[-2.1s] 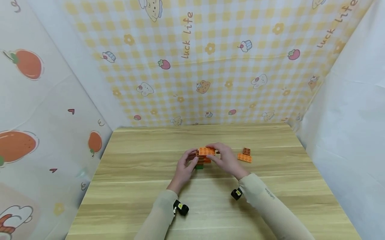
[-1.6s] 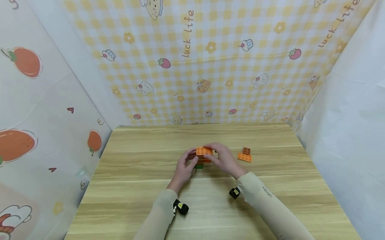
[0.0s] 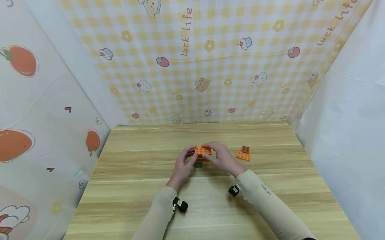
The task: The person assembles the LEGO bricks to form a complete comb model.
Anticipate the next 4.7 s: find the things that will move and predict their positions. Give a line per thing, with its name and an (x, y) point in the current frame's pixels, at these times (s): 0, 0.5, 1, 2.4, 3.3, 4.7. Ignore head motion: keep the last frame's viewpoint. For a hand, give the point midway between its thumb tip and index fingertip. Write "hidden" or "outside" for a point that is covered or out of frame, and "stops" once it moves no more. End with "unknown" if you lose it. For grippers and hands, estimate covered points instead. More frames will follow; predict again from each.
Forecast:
right hand: (200, 151) (197, 151) (197, 152) (197, 151) (214, 146) (242, 148)

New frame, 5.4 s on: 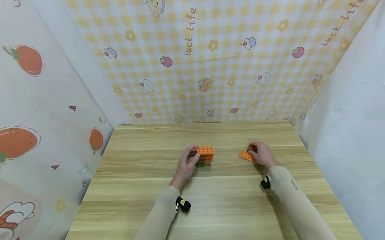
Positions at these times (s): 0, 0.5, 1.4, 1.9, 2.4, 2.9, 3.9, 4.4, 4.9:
small brown LEGO brick: (251, 148) (251, 147) (243, 144) (231, 144) (222, 143) (215, 144) (203, 149) stops
right hand: (247, 150) (248, 148) (240, 144) (229, 145) (220, 144) (212, 145) (200, 150) stops

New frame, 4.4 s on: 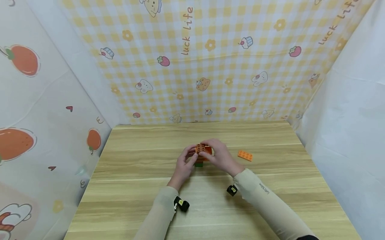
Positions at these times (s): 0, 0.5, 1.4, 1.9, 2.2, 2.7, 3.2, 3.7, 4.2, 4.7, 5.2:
right hand: (198, 149) (197, 149) (197, 149) (197, 148) (198, 148) (198, 149) (199, 148) (216, 145) (235, 148) (241, 154) (242, 157)

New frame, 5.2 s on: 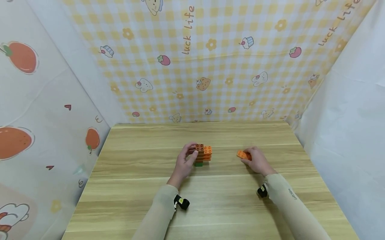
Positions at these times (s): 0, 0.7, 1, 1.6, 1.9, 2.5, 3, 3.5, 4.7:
flat orange LEGO plate: (244, 155) (243, 154) (241, 152) (234, 147) (230, 146) (220, 144) (214, 145) (208, 146) (205, 146)
right hand: (242, 156) (240, 154) (238, 152) (230, 148) (226, 146) (217, 144) (210, 146) (205, 146) (201, 147)

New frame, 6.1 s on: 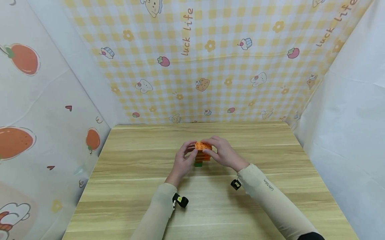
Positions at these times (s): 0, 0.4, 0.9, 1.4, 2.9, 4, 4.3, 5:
small brown LEGO brick: hidden hidden hidden hidden hidden (199, 150) (199, 149) (198, 142)
flat orange LEGO plate: (203, 146) (204, 146) (204, 146) (204, 146) (204, 146) (204, 146) (204, 144) (201, 137)

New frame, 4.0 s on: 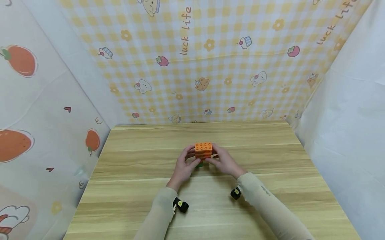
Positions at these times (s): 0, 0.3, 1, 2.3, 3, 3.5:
small brown LEGO brick: (199, 151) (199, 149) (198, 142) (199, 145) stops
flat orange LEGO plate: (203, 147) (203, 145) (201, 137) (202, 142) stops
right hand: (203, 154) (203, 152) (206, 145) (206, 149) stops

